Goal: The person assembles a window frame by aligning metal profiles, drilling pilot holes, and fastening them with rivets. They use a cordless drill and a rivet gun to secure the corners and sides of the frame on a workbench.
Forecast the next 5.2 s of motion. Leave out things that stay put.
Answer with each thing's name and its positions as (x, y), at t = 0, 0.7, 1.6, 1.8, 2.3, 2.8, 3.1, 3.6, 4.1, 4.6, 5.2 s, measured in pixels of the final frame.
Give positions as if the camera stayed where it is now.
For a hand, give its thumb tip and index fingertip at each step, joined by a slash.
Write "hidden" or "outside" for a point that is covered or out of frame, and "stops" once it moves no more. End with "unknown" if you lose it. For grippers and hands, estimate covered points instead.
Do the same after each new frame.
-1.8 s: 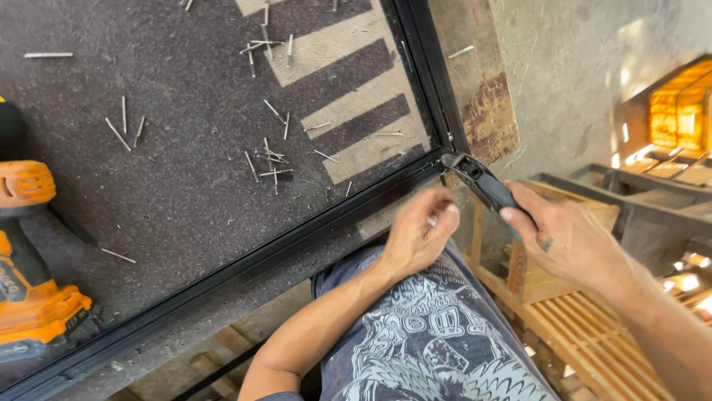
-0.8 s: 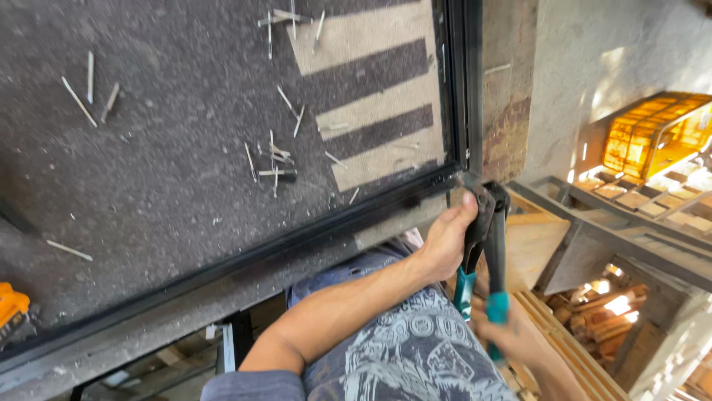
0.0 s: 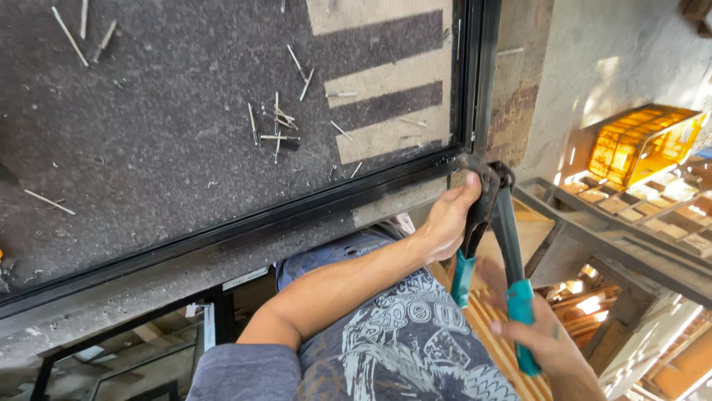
hand rivet gun with teal grips: (492, 239) (495, 231) (493, 227) (495, 222) (499, 222) (560, 230) (577, 237) (446, 88) outside (68, 26) (68, 26)
black metal window frame: (306, 214) (306, 214) (306, 214) (306, 214) (306, 214) (306, 214) (306, 214) (306, 214) (306, 214) (185, 234) outside
left hand: (473, 179)/(495, 199) (475, 174)/(499, 195) (478, 170)/(503, 187) (479, 171)/(506, 187) (475, 166)/(504, 177) (537, 208)/(553, 199) (555, 227)/(558, 215) (422, 246)/(407, 232) outside outside unknown
right hand: (484, 318)/(483, 271) (487, 307)/(491, 257) (478, 283)/(472, 258) (471, 274)/(468, 258) (488, 273)/(483, 247) (563, 302)/(552, 264) (610, 303)/(605, 271) (455, 195)/(454, 138) (117, 133)/(91, 80) (421, 14)/outside (467, 33)/(495, 27)

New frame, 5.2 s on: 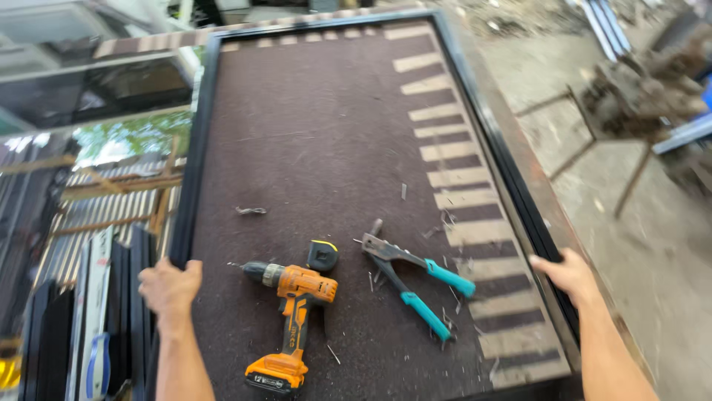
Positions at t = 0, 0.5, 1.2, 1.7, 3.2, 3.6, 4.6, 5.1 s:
black metal window frame: (501, 173) (623, 152) outside (662, 303) (581, 366) outside outside outside
left hand: (195, 261)/(163, 264) (180, 259)/(145, 269) (297, 352)/(245, 322) outside outside outside unknown
right hand: (531, 258)/(547, 259) (621, 263)/(628, 268) outside outside outside outside unknown

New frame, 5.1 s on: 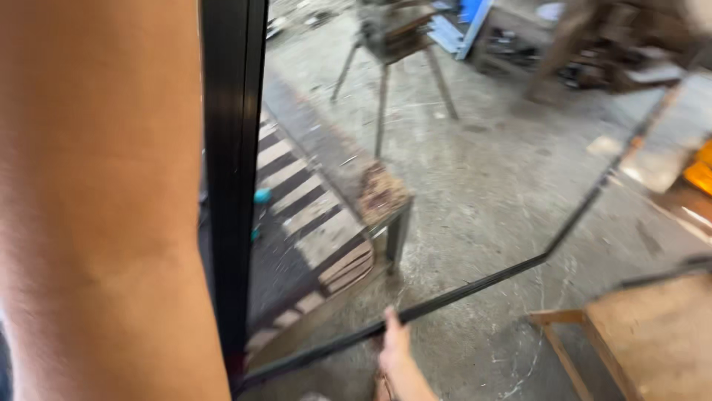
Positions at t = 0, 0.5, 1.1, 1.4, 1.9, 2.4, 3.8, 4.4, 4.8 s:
black metal window frame: (423, 309) (249, 307) (222, 349) (220, 342) (208, 322) (192, 293) (83, 377) outside outside
right hand: (385, 309)/(384, 317) (453, 135)/(477, 113) (292, 134)/(287, 113) (272, 152)/(269, 136) (258, 157)/(262, 143) (310, 162)/(309, 152) outside (98, 299)/(114, 298) (90, 284)/(107, 288)

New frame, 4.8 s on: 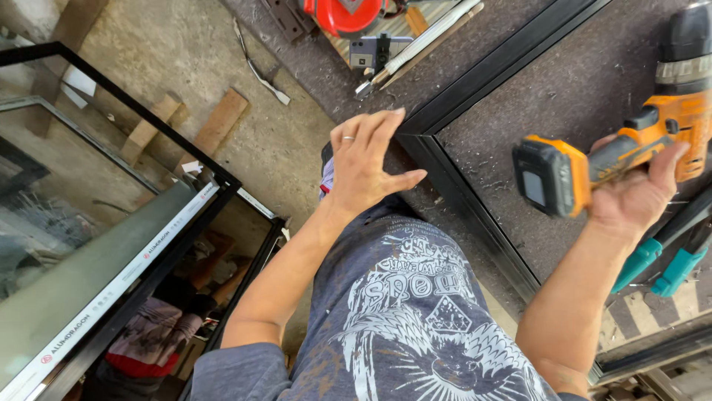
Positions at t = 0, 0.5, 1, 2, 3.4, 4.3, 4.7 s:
black metal window frame: (489, 228) (484, 257) (474, 251) (461, 252) (459, 263) (462, 261) (465, 263)
orange cordless drill: (629, 145) (653, 262) (553, 259) (529, 259) (514, 261) (524, 241) (517, 259)
left hand: (423, 174)/(400, 113) (412, 183)/(418, 146) (418, 178)/(415, 163) (416, 181)/(412, 165) (414, 185)/(410, 174) (417, 183)/(410, 175) (420, 182)/(413, 174)
right hand: (681, 150)/(649, 136) (607, 282)/(639, 249) (540, 277)/(556, 239) (540, 275)/(547, 235) (531, 284)/(524, 240) (538, 273)/(538, 227) (505, 280)/(525, 257)

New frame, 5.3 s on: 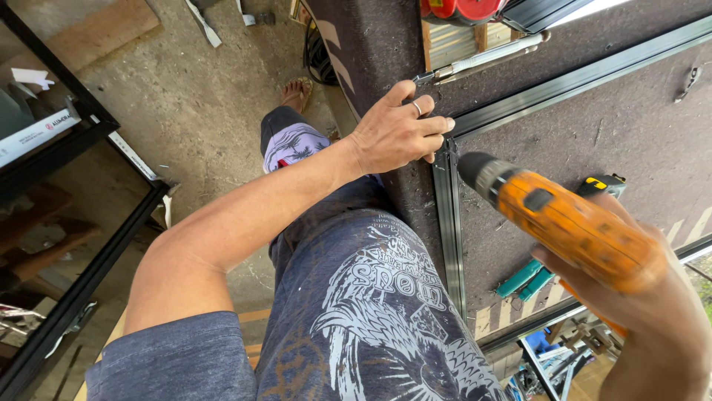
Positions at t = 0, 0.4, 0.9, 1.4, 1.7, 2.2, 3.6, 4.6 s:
hand rivet gun with teal grips: (532, 276) (532, 276) (532, 276) (532, 276) (634, 257) (594, 355) (645, 366) (473, 232)
black metal window frame: (449, 239) (458, 228) (477, 237) (477, 237) (477, 237) (477, 237) (477, 237) (432, 202)
orange cordless drill: (567, 228) outside (685, 122) (652, 127) stops
small silver rivet: hidden hidden hidden (601, 197) (582, 201) hidden (651, 314) (420, 136)
left hand: (430, 154)/(427, 144) (418, 150)/(428, 122) (448, 192)/(453, 171) (534, 218)/(541, 208) (571, 200)/(575, 194) (586, 270)/(591, 262) (639, 303)/(651, 304) (405, 154)/(399, 91)
right hand: (553, 263)/(571, 232) (647, 217)/(675, 209) (664, 66)/(667, 76) (592, 191)/(650, 208) (602, 234)/(639, 224) (619, 328)/(627, 293) (585, 331)/(629, 308) (454, 205)/(481, 189)

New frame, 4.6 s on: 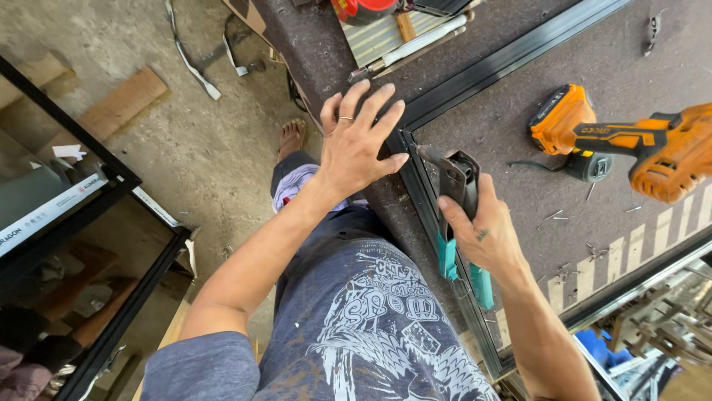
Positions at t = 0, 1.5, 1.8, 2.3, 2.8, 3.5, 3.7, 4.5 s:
hand rivet gun with teal grips: (458, 212) (411, 208) (417, 204) (415, 213) (414, 205) (423, 222) (428, 215) (428, 212)
black metal window frame: (428, 217) (432, 127) (423, 129) (426, 127) (429, 125) (436, 124) (436, 126) (441, 122)
left hand: (403, 161)/(397, 109) (390, 152)/(390, 106) (387, 155)/(389, 107) (386, 151)/(391, 105) (390, 152)/(392, 105) (393, 153)/(396, 108) (396, 150)/(398, 107) (399, 148)/(401, 105)
right hand: (444, 201)/(467, 191) (391, 263)/(400, 251) (424, 264)/(444, 222) (402, 264)/(403, 245) (398, 265)/(415, 237) (410, 278)/(415, 255) (406, 274)/(412, 258) (412, 271)/(426, 239)

